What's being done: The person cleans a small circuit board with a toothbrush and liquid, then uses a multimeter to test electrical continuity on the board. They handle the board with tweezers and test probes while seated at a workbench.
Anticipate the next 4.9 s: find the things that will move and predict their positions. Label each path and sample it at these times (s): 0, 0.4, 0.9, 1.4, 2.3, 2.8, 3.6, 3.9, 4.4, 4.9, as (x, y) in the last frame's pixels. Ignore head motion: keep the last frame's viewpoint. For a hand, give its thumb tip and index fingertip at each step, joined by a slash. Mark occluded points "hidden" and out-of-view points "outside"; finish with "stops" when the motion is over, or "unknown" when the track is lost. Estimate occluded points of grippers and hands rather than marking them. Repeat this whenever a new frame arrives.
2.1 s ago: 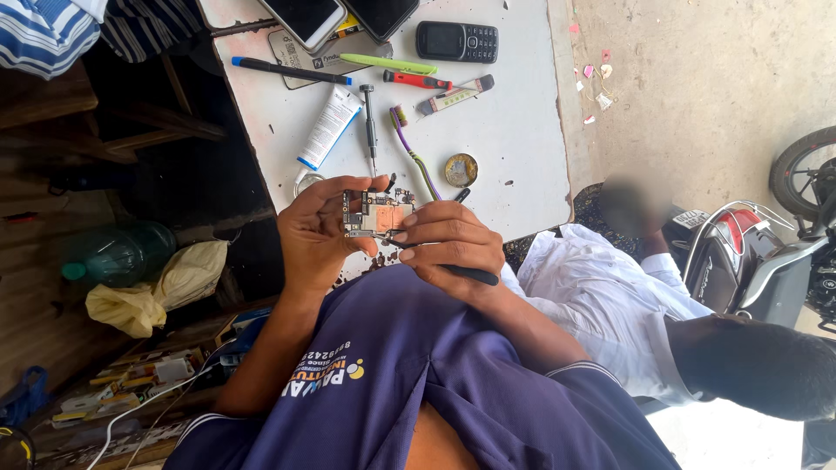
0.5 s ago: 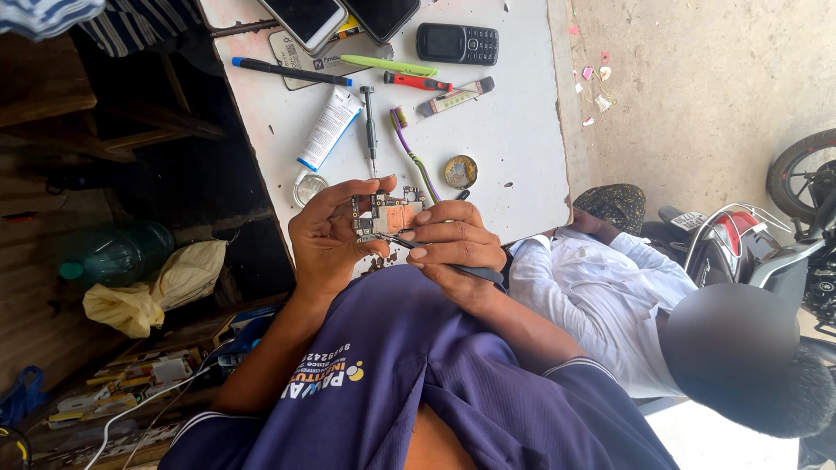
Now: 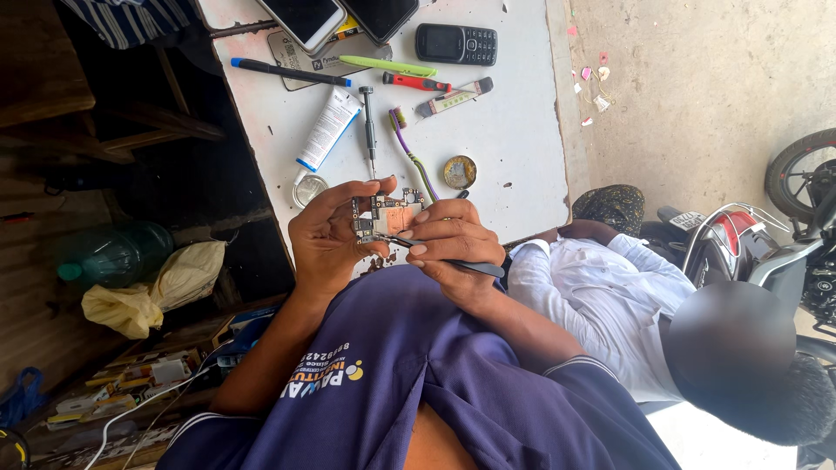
small circuit board: (388, 218) (390, 218) (394, 218) (396, 219) (397, 218) (399, 219) (373, 206) (363, 212) stops
black tweezers: (444, 257) (444, 257) (445, 256) (446, 255) (446, 252) (445, 250) (499, 223) (501, 223) (492, 231) (493, 234)
left hand: (384, 250)/(370, 186) (389, 250)/(375, 185) (394, 246)/(379, 184) (399, 243)/(384, 183) (399, 239)/(390, 183) (400, 244)/(391, 186) (370, 238)/(352, 178) (359, 245)/(337, 184) stops
right hand: (408, 262)/(416, 252) (409, 264)/(415, 253) (409, 264)/(416, 253) (408, 261)/(415, 251) (409, 261)/(418, 245) (407, 261)/(417, 246) (487, 217)/(485, 201) (489, 223)/(478, 201) (474, 221)/(448, 207) (480, 228)/(454, 211)

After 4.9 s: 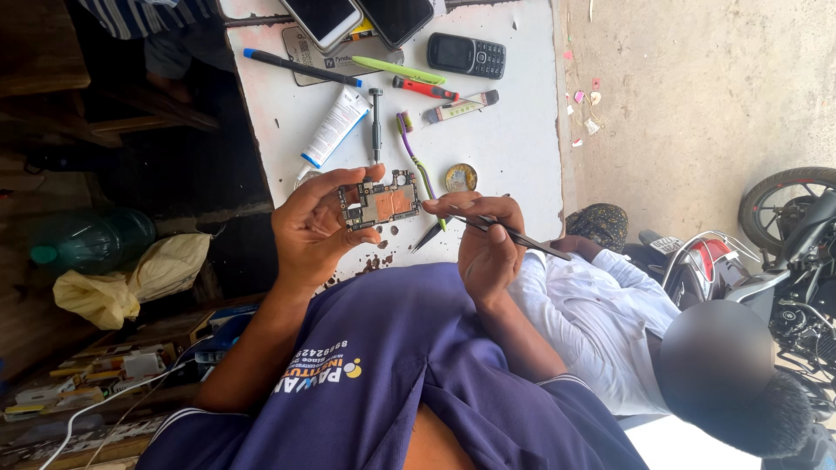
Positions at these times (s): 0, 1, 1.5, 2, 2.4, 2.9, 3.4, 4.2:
small circuit board: (380, 204) (369, 180) (378, 187) (383, 190) (384, 191) stops
black tweezers: (509, 234) (476, 228) (446, 238) (452, 238) (452, 239) (448, 239) (442, 244) (447, 246)
left hand: (376, 232)/(359, 172) (379, 210)/(348, 164) (396, 212)/(369, 173) (398, 217)/(372, 183) (401, 217)/(373, 184) (405, 216)/(377, 185) stops
right hand: (497, 227)/(471, 209) (444, 212)/(439, 196) (425, 223)/(420, 208) (427, 223)/(425, 210) (429, 222)/(427, 209) (427, 216)/(424, 210) (422, 218)/(421, 211) (423, 223)/(429, 217)

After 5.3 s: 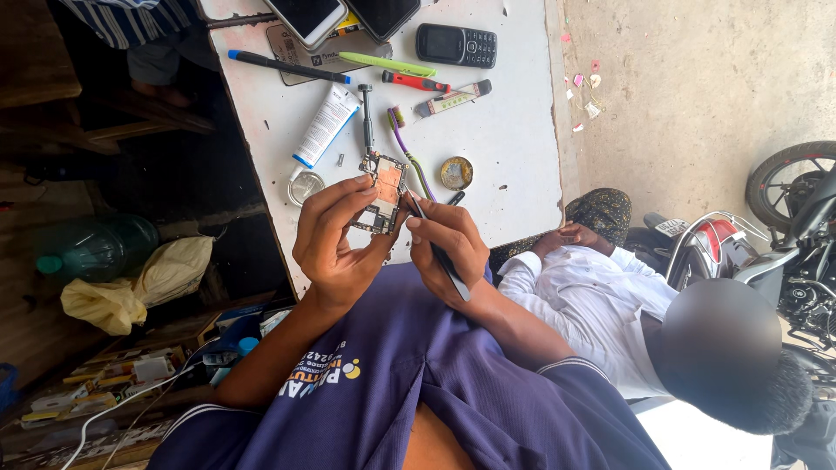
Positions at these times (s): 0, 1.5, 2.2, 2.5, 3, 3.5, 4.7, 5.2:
black tweezers: (436, 247) (434, 247) (434, 244) (434, 243) (434, 243) (436, 243) (438, 238) (444, 231)

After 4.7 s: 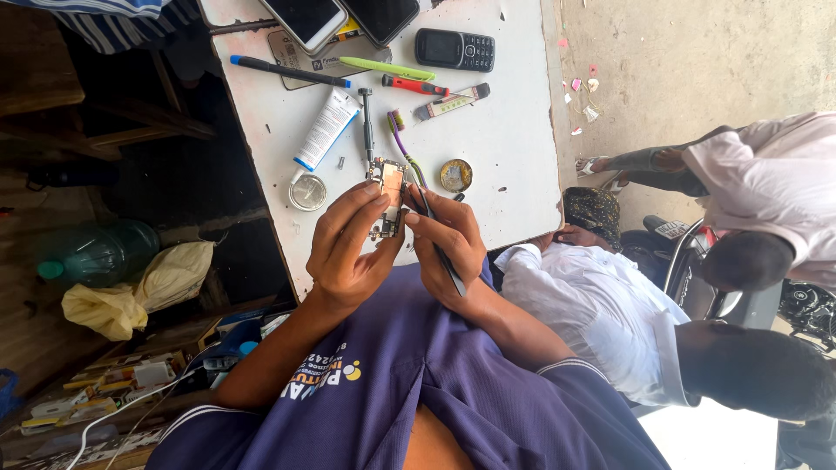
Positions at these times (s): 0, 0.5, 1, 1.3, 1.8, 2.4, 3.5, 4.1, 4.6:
small circuit board: (387, 197) (389, 197) (388, 196) (390, 199) (383, 204) (357, 191) (361, 189) (340, 181) (302, 174)
black tweezers: (438, 240) (443, 233) (446, 229) (456, 221) (490, 210) (482, 213) (488, 221) (303, 209) (303, 209)
left hand: (397, 215)/(382, 197) (394, 217)/(381, 193) (394, 218)/(379, 192) (397, 222)/(383, 194) (394, 223)/(374, 200) (373, 219)/(337, 171) (373, 216)/(340, 167) (356, 210)/(315, 162) (322, 198)/(274, 164)
right hand: (418, 220)/(412, 213) (421, 213)/(419, 205) (424, 210)/(421, 201) (436, 203)/(431, 195) (473, 180)/(469, 174) (464, 198)/(457, 167) (442, 184)/(440, 179) (399, 198)/(397, 178) (424, 191)/(421, 176)

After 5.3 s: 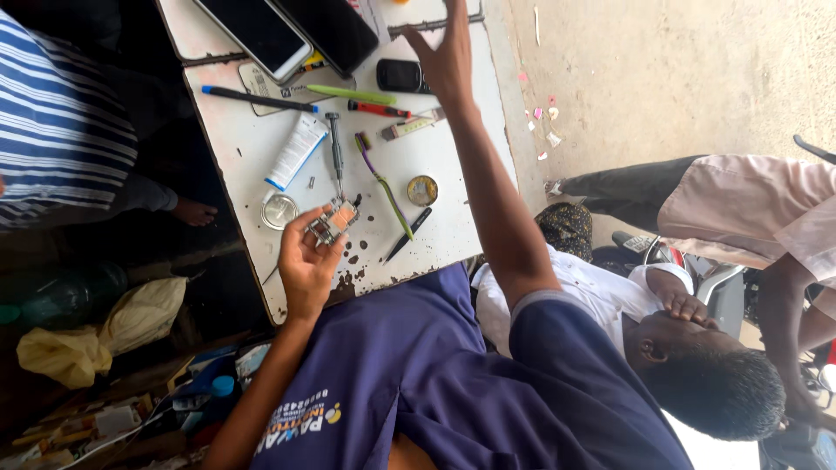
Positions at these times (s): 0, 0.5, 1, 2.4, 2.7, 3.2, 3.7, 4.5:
small circuit board: (332, 222) (337, 223) (349, 208) (365, 213) stops
orange squeeze bottle with black nozzle: hidden (436, 95) (467, 228) (439, 208) (439, 208) (431, 211) (431, 212) (408, 219)
left hand: (344, 239)/(321, 212) (343, 242)/(325, 212) (351, 229)/(335, 192) (366, 230)/(353, 195) stops
right hand: (407, 29)/outside (429, 105)/(453, 75) (471, 241)/(484, 215) (438, 216)/(453, 191) (438, 216)/(452, 191) (429, 218)/(444, 194) (430, 218)/(445, 194) (406, 227)/(418, 200)

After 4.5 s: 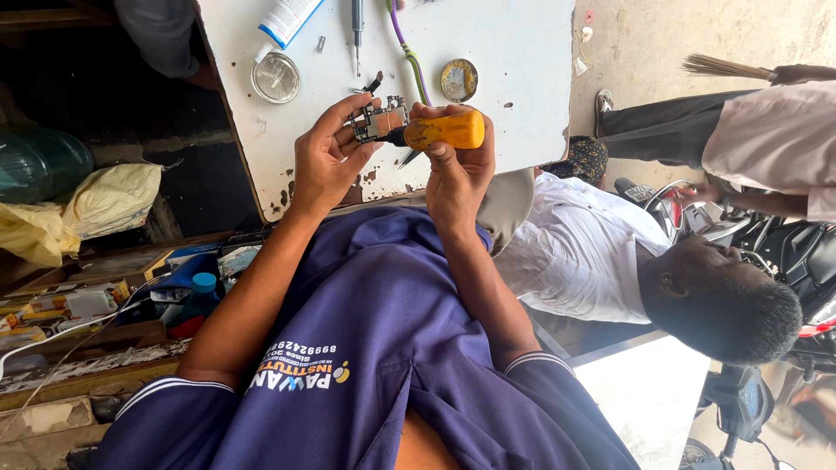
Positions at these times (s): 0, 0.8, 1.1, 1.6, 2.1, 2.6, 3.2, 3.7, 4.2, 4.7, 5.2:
small circuit board: (380, 121) (379, 122) (380, 121) (379, 120) (375, 117) (369, 108) stops
green and purple toothbrush: (410, 55) (410, 55) (410, 55) (410, 55) (410, 55) (438, 104) (428, 166) (429, 163) (413, 178) (403, 181) (416, 169)
orange squeeze bottle with black nozzle: (440, 132) (462, 126) (506, 111) (518, 35) (489, 7) stops
right hand: (434, 143)/(451, 110) (471, 128)/(485, 99) (527, 119)/(539, 91) (508, 50)/(543, 22) (478, 54)/(534, 24) (455, 144)/(456, 116) (446, 190)/(437, 159) (439, 189)/(429, 157) (433, 192)/(421, 159) (423, 191)/(413, 161) (429, 181)/(413, 153)

